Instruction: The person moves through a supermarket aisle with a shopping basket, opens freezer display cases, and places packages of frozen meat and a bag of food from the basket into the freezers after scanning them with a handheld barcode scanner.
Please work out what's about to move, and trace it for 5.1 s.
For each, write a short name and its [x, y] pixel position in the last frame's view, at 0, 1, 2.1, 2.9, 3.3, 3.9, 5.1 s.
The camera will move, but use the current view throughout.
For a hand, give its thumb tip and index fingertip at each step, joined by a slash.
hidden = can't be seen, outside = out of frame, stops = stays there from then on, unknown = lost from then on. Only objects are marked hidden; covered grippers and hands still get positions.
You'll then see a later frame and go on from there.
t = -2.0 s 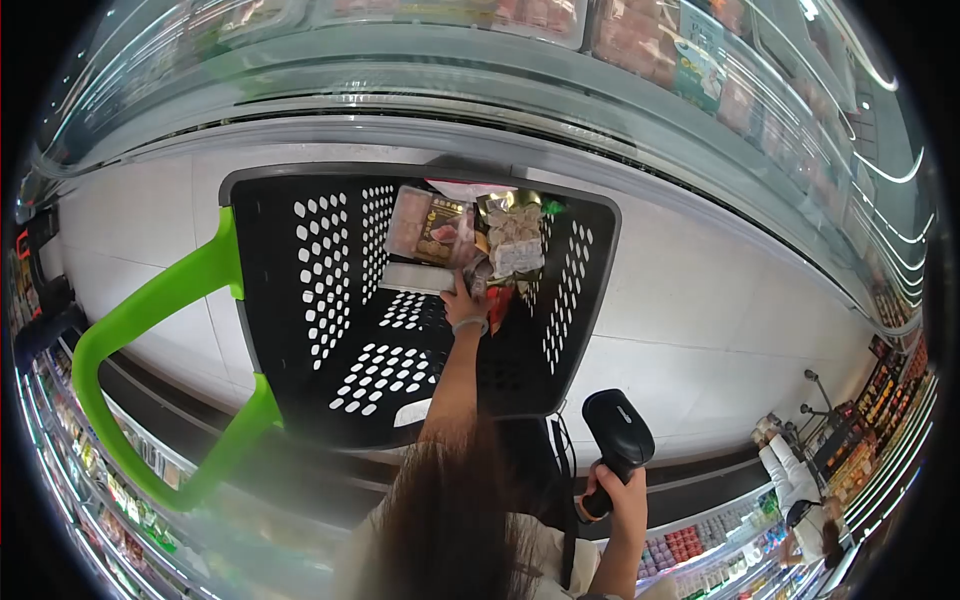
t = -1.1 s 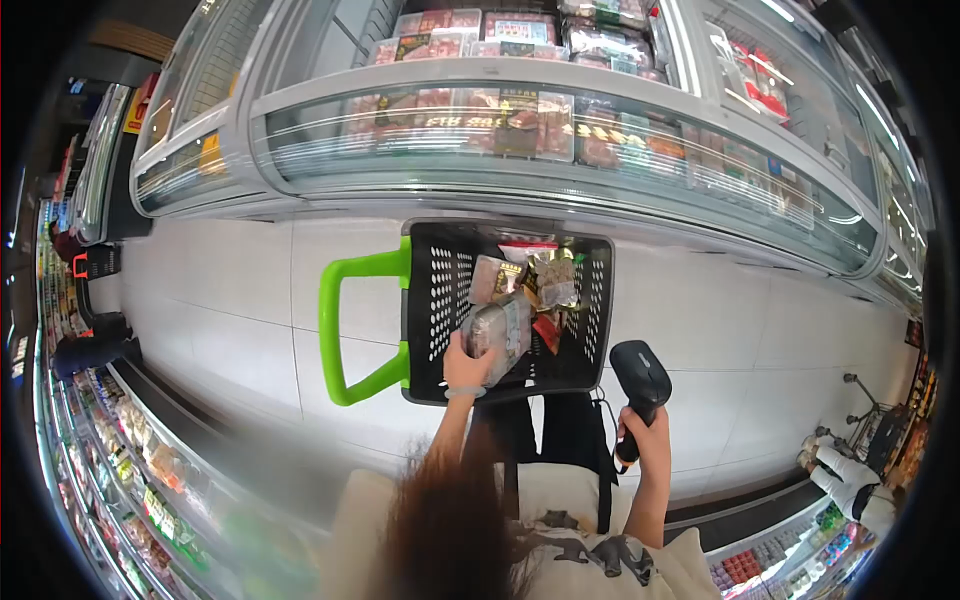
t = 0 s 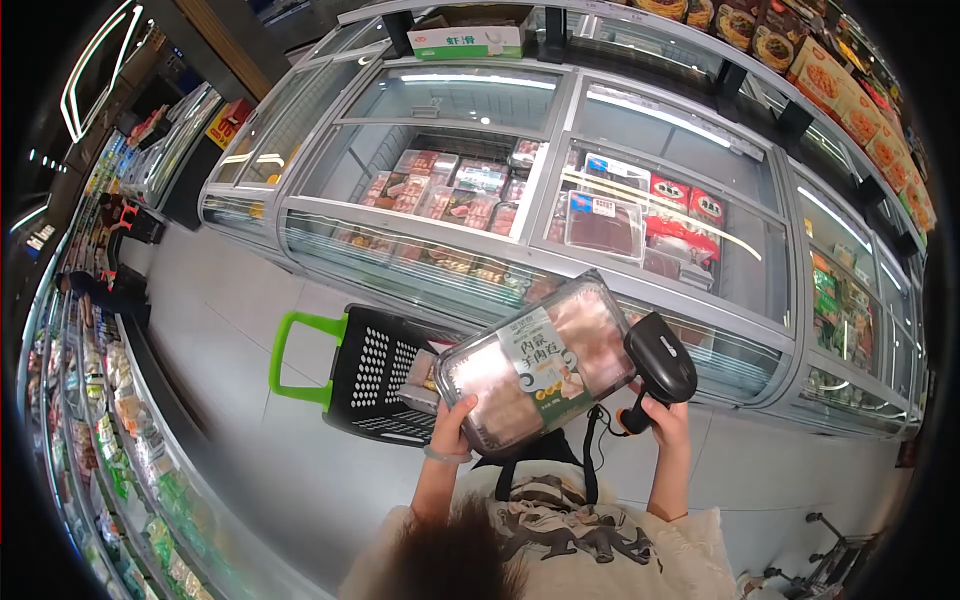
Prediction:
black handheld barcode scanner: [658, 363] [636, 165] [623, 161] [624, 177] [608, 234] [557, 328] [472, 368]
meat roll pack with green and pale blue label: [535, 364] [443, 164] [533, 171] [524, 184] stops
left hand: [471, 399]/[472, 376] [413, 161]/[416, 165] [513, 176]/[503, 165] [501, 187]/[497, 187] [325, 270]/[336, 276] [361, 447]/[362, 441] [425, 356]/[414, 356]
right hand: [643, 403]/[654, 360] [624, 176]/[633, 174] [612, 161]/[618, 176] [618, 178]/[620, 192] [607, 249]/[605, 252] [562, 351]/[560, 343] [469, 372]/[474, 378]

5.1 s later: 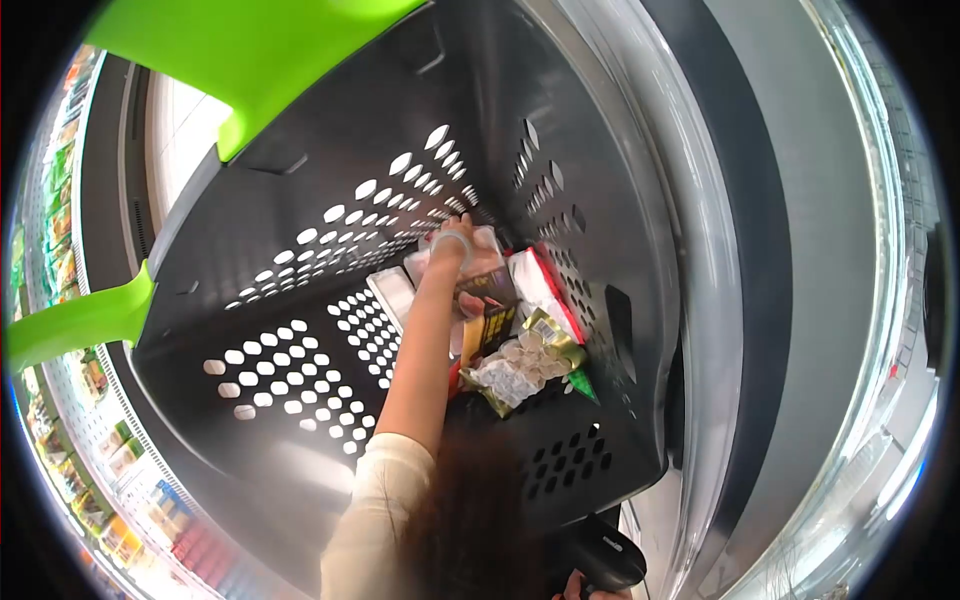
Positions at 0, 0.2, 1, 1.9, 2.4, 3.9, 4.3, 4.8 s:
black handheld barcode scanner: [603, 555] [605, 575] hidden hidden hidden [925, 297] hidden hidden
meat roll pack with black and gold label: [477, 292] [475, 303] hidden hidden hidden [920, 242] [929, 263] [929, 263]
left hand: [492, 258]/[470, 224] [480, 285]/[474, 238] outside unknown
right hand: [597, 597]/[585, 579] outside unknown

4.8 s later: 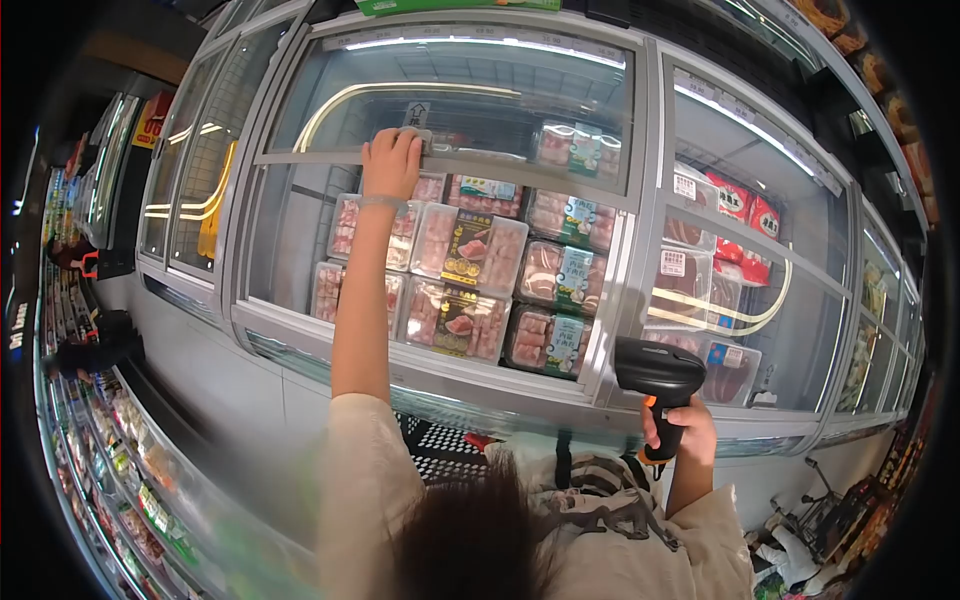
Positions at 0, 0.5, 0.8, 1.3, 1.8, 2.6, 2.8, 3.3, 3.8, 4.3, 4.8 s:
black handheld barcode scanner: [660, 374] [698, 448] [695, 473] [821, 443] [803, 394] [822, 258] [820, 241] [841, 330] [784, 473] [640, 537] [608, 533]
sliding glass freezer lid: [447, 108] [419, 204] [432, 263] [445, 265] stops
sliding glass freezer lid: [735, 330] [735, 330] [735, 330] [735, 330] [758, 331] [765, 206] [760, 199] [695, 123] stops
left hand: [418, 145]/[414, 135] [384, 281]/[385, 271] [375, 357]/[377, 345] [617, 412]/[613, 393] [755, 409]/[760, 390] [790, 269]/[787, 250] [790, 251]/[786, 233] [720, 423]/[718, 407] [507, 532]/[506, 526] [525, 476]/[507, 463] [522, 491]/[513, 477]
right hand: [673, 415]/[648, 401] [701, 491]/[673, 459] [699, 514]/[674, 490] [798, 462]/[822, 450] [787, 421]/[811, 396] [810, 281]/[828, 265] [809, 265]/[825, 249] [837, 348]/[832, 333] [783, 491]/[778, 471] [639, 557]/[639, 540] [607, 550]/[610, 539]

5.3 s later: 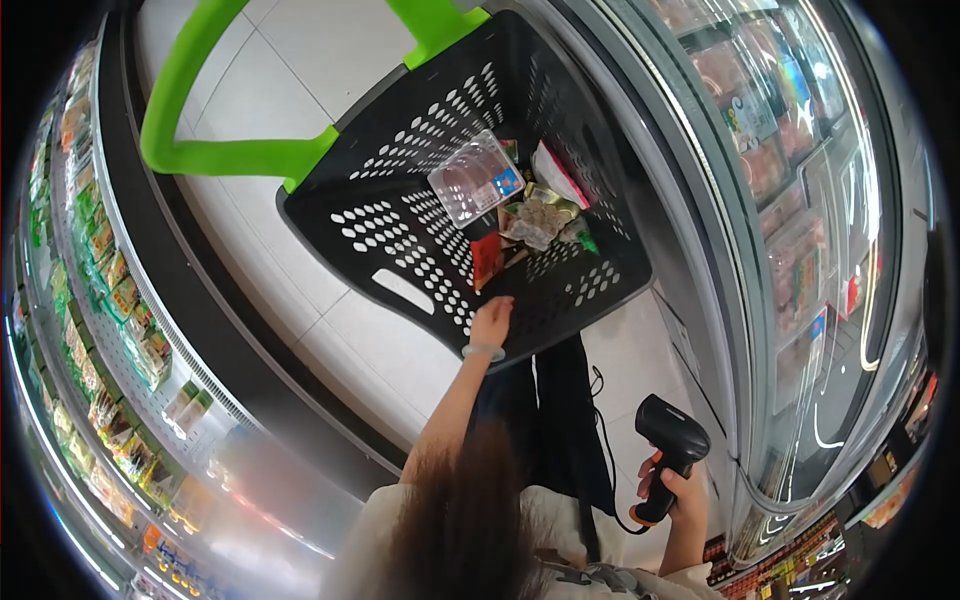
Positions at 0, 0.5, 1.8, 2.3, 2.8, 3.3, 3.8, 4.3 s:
black handheld barcode scanner: [672, 433] [598, 275] [690, 431] outside [822, 595] [890, 467] [874, 364] [844, 359]
white tray of sliced beef with blue label: [475, 178] [478, 179] [528, 450] hidden hidden hidden [886, 351] [860, 326]
left hand: [506, 301]/[509, 300] [476, 206]/[489, 205] [483, 460]/[488, 427] outside/[799, 599] [848, 560]/[857, 531] unknown
right hand: [666, 473]/[659, 452] [608, 301]/[586, 296] [639, 480]/[664, 441] outside/[789, 591] [816, 595]/[819, 584] [883, 479]/[879, 470] [872, 378]/[868, 372] [849, 349]/[843, 336]

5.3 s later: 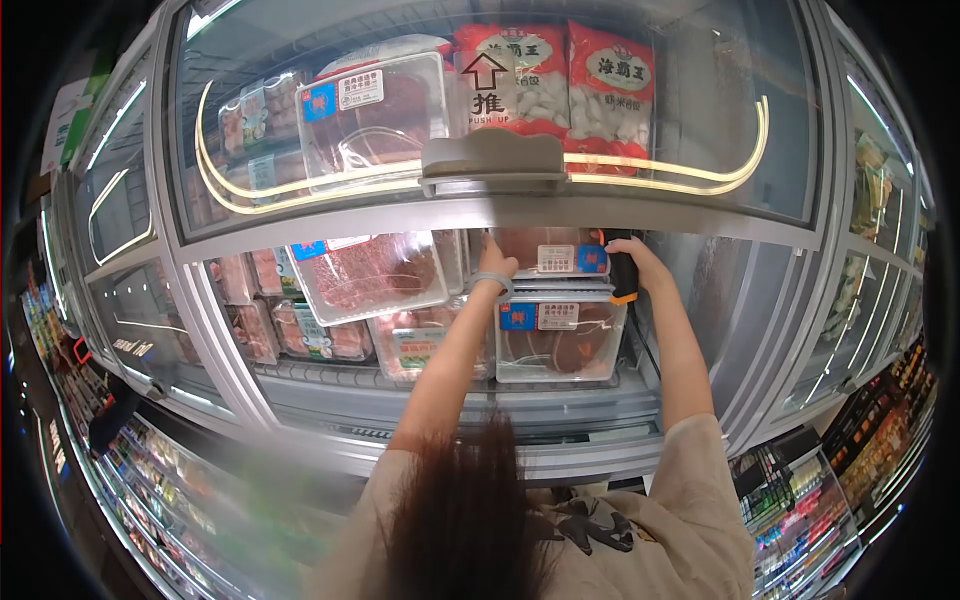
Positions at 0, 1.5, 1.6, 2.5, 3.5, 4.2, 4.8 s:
black handheld barcode scanner: [621, 262] [467, 239] [564, 235] [589, 233] [576, 236] [604, 234] [624, 232]
white tray of sliced beef with blue label: [370, 270] [406, 271] [481, 259] [530, 244] [505, 248] [535, 243] [552, 246]
left hand: [509, 261]/[484, 234] [357, 265]/[341, 251] [437, 260]/[409, 236] [457, 232]/[431, 205] [472, 262]/[442, 241] [506, 259]/[470, 234] [413, 221]/[394, 208]
right hand: [609, 246]/[606, 242] [481, 286]/[464, 255] [571, 276]/[552, 248] [581, 241]/[577, 228] [580, 273]/[565, 246] [603, 267]/[592, 246] [608, 254]/[596, 229]

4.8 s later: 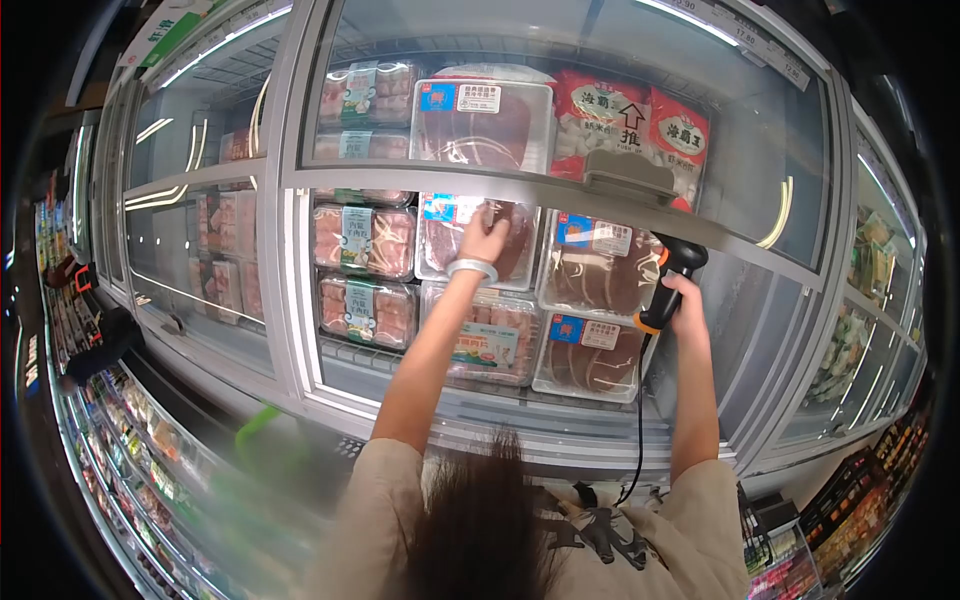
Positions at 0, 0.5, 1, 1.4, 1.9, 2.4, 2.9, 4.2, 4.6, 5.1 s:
black handheld barcode scanner: [678, 261] [536, 131] [513, 235] [512, 253] [532, 301] [699, 210] [652, 305] [594, 481] [673, 440] [664, 389]
white tray of sliced beef with blue label: [480, 127] [478, 129] [458, 242] [476, 243] [475, 239] [470, 247] stops
sliding glass freezer lid: [570, 112] [570, 112] [570, 112] [570, 112] [570, 112] [596, 77] [588, 132] [562, 298] [577, 212] [606, 96]
left hand: [506, 221]/[485, 208] [440, 166]/[429, 138] [411, 230]/[395, 225] [434, 248]/[412, 240] [445, 254]/[426, 225] [629, 240]/[627, 178] [605, 332]/[600, 275] [565, 466]/[548, 454] [601, 373]/[579, 348] [631, 201]/[627, 149]
right hand: [664, 276]/[656, 257] [540, 165]/[536, 160] [518, 269]/[515, 244] [516, 284]/[516, 257] [552, 344]/[543, 314] [702, 267]/[680, 218] [659, 362]/[649, 317] [591, 514]/[589, 477] [654, 477]/[657, 430] [648, 429]/[647, 393]

